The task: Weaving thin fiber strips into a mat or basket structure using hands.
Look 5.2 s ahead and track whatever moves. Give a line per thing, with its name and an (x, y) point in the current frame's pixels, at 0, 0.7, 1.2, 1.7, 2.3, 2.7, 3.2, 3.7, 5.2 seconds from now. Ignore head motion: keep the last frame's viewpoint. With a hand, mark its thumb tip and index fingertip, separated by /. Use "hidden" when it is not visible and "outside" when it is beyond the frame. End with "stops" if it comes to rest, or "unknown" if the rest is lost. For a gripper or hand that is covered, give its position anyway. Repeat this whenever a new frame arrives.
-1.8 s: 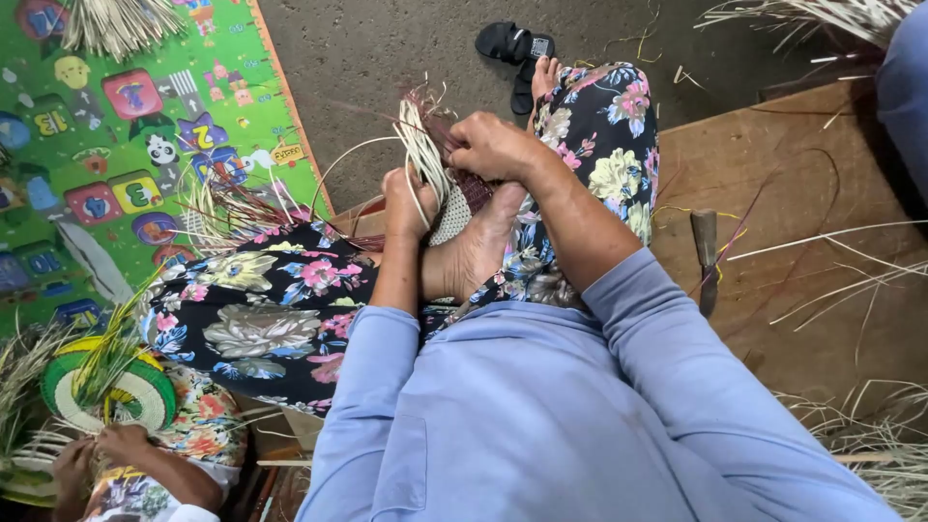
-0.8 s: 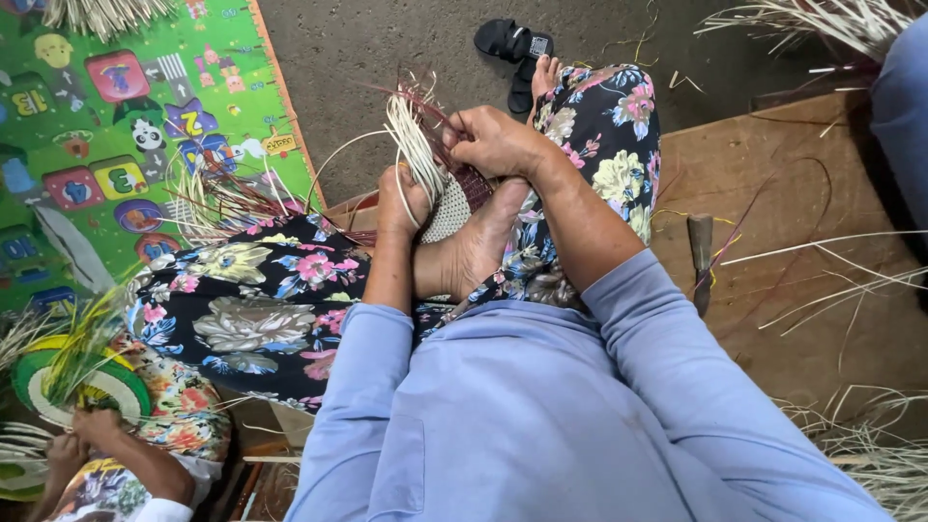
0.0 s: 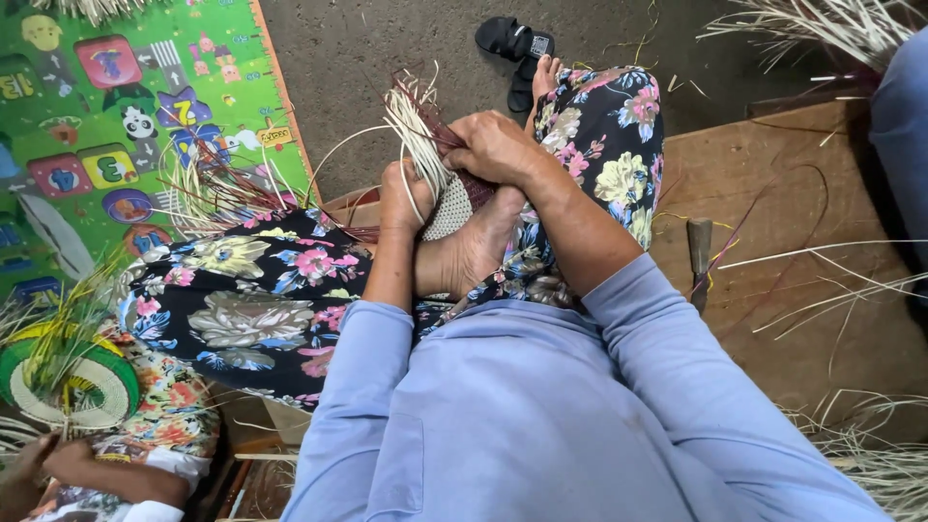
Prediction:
right hand: (444, 164)/(453, 155) (451, 177)/(471, 161) (458, 163)/(473, 160) (454, 160)/(467, 152) (459, 169)/(463, 162) (461, 166)/(464, 157) (457, 165)/(458, 160) (459, 184)/(465, 168) (446, 164)/(455, 156)

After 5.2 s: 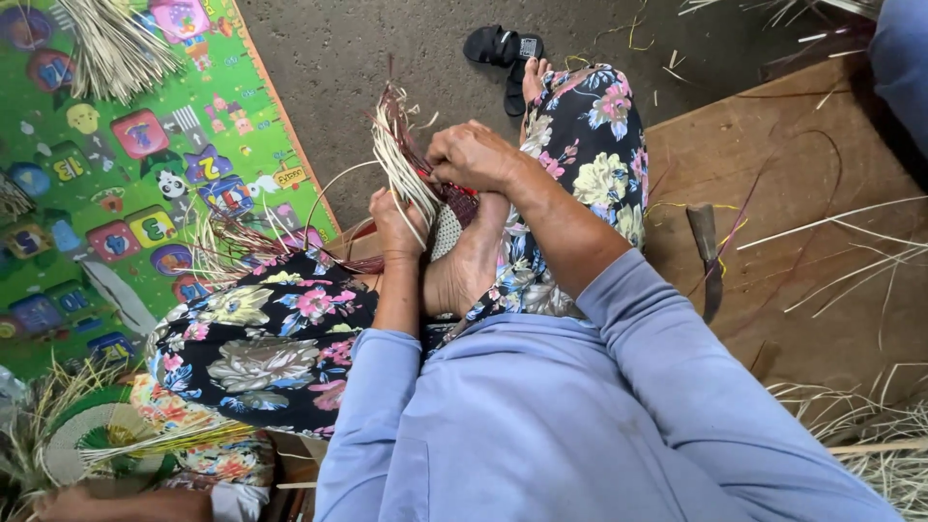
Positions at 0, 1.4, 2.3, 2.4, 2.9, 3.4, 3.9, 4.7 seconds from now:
cream and maroon woven piece with loose fiber ends: (445, 213) (450, 217) (417, 227) (419, 228) (439, 229) (430, 230) (460, 217) (467, 212)
left hand: (422, 197)/(423, 205) (437, 184)/(431, 190) (369, 113)/(378, 113) (360, 112)/(368, 105) (321, 92)/(321, 83) (229, 89)/(244, 119) (267, 86)/(207, 92) (441, 146)/(427, 152)
right hand: (429, 182)/(438, 172) (425, 166)/(425, 166) (412, 208)/(386, 191) (424, 215)/(396, 209) (565, 286)/(524, 260) (605, 347)/(586, 374) (793, 254)/(794, 259) (453, 156)/(444, 151)

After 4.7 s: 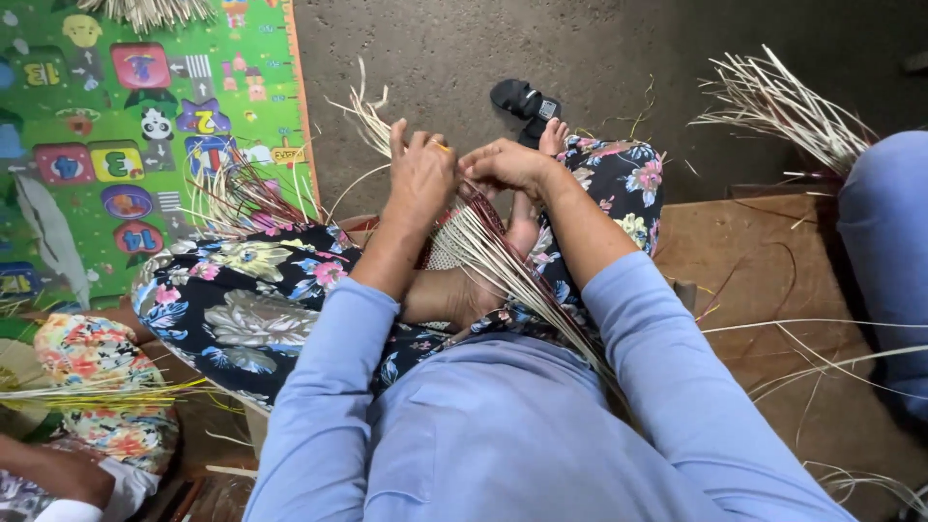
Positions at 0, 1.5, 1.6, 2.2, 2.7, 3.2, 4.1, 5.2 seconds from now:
cream and maroon woven piece with loose fiber ends: (465, 232) (485, 245) (488, 245) (483, 243) (479, 238) (487, 247) (475, 234) (458, 238)
left hand: (462, 165)/(446, 165) (483, 204)/(476, 201) (477, 198)/(473, 201) (468, 197)/(458, 192) (467, 195)/(464, 198) (474, 200)/(468, 195) (456, 189)/(447, 192) (375, 235)/(369, 232)
right hand: (469, 178)/(459, 171) (482, 201)/(481, 202) (466, 201)/(464, 204) (500, 142)/(496, 150) (460, 157)/(467, 180) (525, 129)/(528, 132) (495, 150)/(492, 153) (480, 192)/(477, 189)

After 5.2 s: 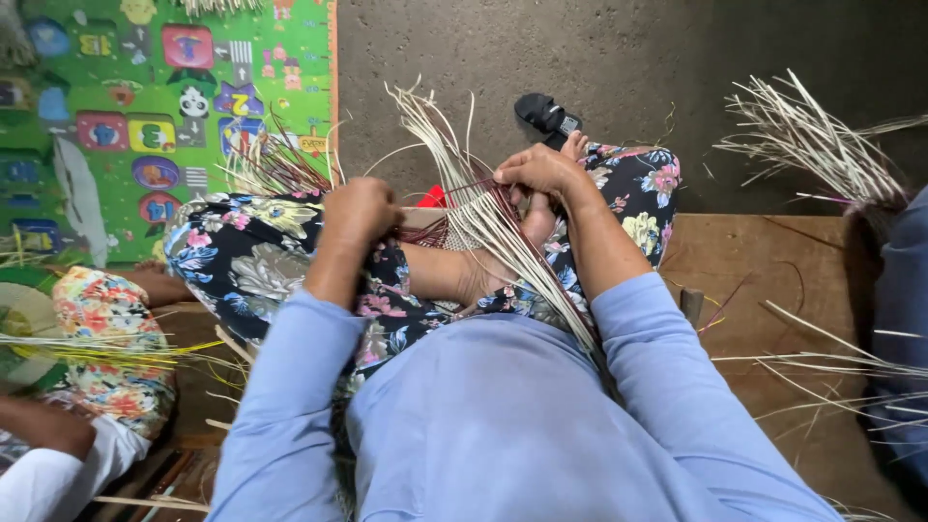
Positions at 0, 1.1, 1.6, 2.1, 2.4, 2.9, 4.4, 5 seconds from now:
cream and maroon woven piece with loose fiber ends: (473, 220) (466, 221) (482, 220) (482, 210) (453, 223) (464, 207) (456, 216) (460, 215)
left hand: (394, 208)/(388, 206) (213, 197)/(216, 193) (182, 238)/(182, 237) (355, 174)/(350, 161) (438, 194)/(438, 192) (436, 197)/(444, 196) (450, 204)/(429, 207) (442, 194)/(429, 199)
right hand: (498, 179)/(494, 177) (490, 178)/(487, 180) (505, 174)/(502, 178) (521, 175)/(509, 161) (443, 192)/(445, 202) (479, 193)/(483, 179) (458, 207)/(471, 200) (457, 196)/(467, 190)

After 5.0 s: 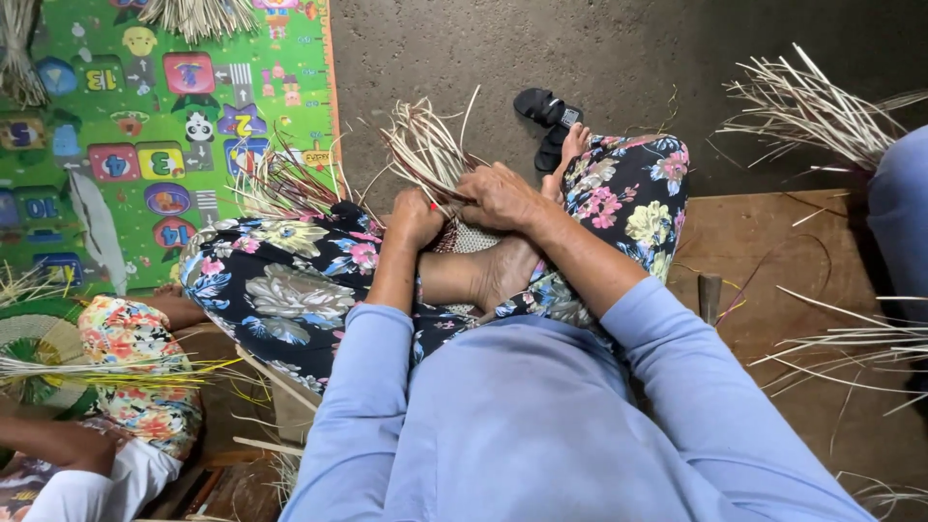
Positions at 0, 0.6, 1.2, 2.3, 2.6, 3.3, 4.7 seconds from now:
right hand: (460, 212)/(469, 205) (454, 213)/(465, 203) (453, 206)/(464, 195) (451, 194)/(466, 184) (465, 215)/(475, 195) (468, 212)/(480, 192) (467, 203)/(478, 190)

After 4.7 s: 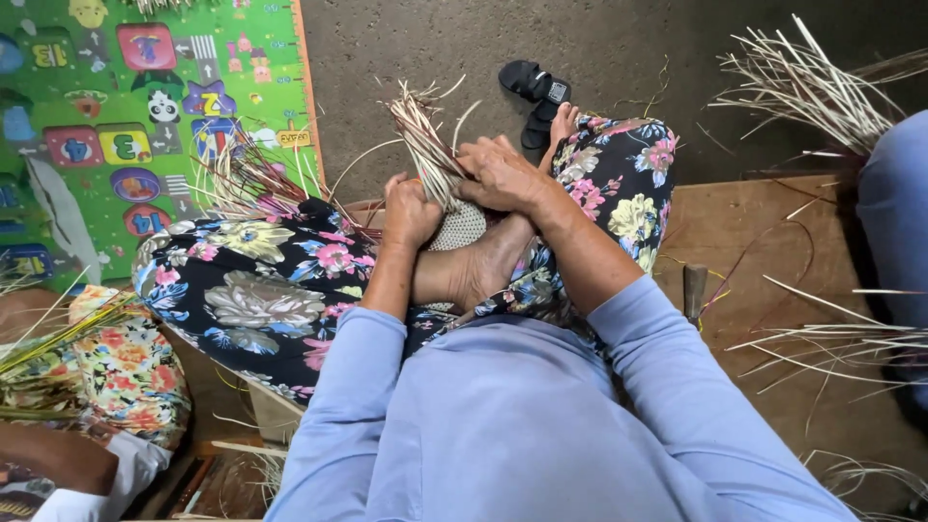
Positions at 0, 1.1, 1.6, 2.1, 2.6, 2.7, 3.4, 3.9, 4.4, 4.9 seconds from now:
left hand: (435, 202)/(430, 203) (448, 203)/(446, 202) (441, 198)/(437, 200) (439, 194)/(445, 195) (451, 201)/(448, 203) (452, 199)/(448, 201) (444, 189)/(447, 188) (452, 199)/(455, 196) (445, 189)/(447, 184) (457, 191)/(452, 201)
right hand: (460, 192)/(472, 178) (454, 173)/(472, 168) (463, 193)/(481, 179) (469, 185)/(480, 175) (462, 175)/(477, 169) (460, 170)/(475, 167) (469, 183)/(477, 176) (474, 179)/(483, 172) (471, 169)/(484, 162) (470, 188)/(479, 174)

